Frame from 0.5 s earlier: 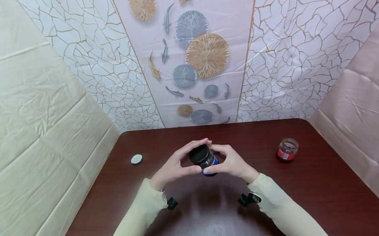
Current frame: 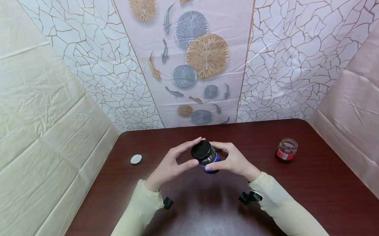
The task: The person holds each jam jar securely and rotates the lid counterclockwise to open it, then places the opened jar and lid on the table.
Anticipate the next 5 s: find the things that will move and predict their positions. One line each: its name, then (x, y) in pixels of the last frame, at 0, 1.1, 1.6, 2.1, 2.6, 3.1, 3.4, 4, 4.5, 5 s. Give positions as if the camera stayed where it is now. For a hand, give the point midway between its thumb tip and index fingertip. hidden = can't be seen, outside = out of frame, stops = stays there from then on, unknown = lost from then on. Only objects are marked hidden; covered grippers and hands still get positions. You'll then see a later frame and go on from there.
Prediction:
black jar lid with white inside: (201, 149) (195, 156) (197, 154) (194, 152) (181, 140) (170, 135) (164, 134) (157, 132) (156, 132) (149, 135)
left hand: (203, 150) (209, 152) (203, 151) (201, 149) (188, 139) (177, 134) (172, 133) (164, 131) (163, 131) (158, 130)
right hand: (207, 155) (202, 163) (204, 161) (203, 159) (206, 157) (207, 155) stops

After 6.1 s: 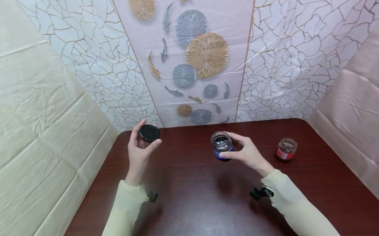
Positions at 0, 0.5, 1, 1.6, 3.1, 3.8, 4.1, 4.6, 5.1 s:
glass jam jar with blue label: (223, 146) (234, 140) (251, 131) (270, 121) (309, 125) (312, 139) (310, 145) (309, 149) (309, 153)
black jar lid with white inside: (149, 133) (150, 134) (151, 135) (149, 136) (151, 137) (153, 137) stops
left hand: (158, 130) (158, 132) (158, 132) (156, 133) (157, 136) (159, 137) (159, 137) (160, 137) (162, 138)
right hand: (223, 143) (235, 137) (252, 127) (270, 118) (308, 121) (312, 135) (310, 141) (308, 144) (306, 148)

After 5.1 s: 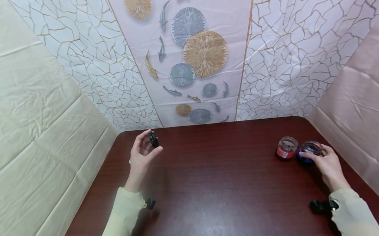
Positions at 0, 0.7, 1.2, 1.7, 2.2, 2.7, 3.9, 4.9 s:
black jar lid with white inside: (153, 140) (154, 139) (154, 144) (143, 148) (139, 156) (139, 164) (143, 173) (142, 173)
left hand: (161, 139) (161, 138) (162, 143) (151, 146) (147, 153) (147, 161) (151, 171) (149, 170)

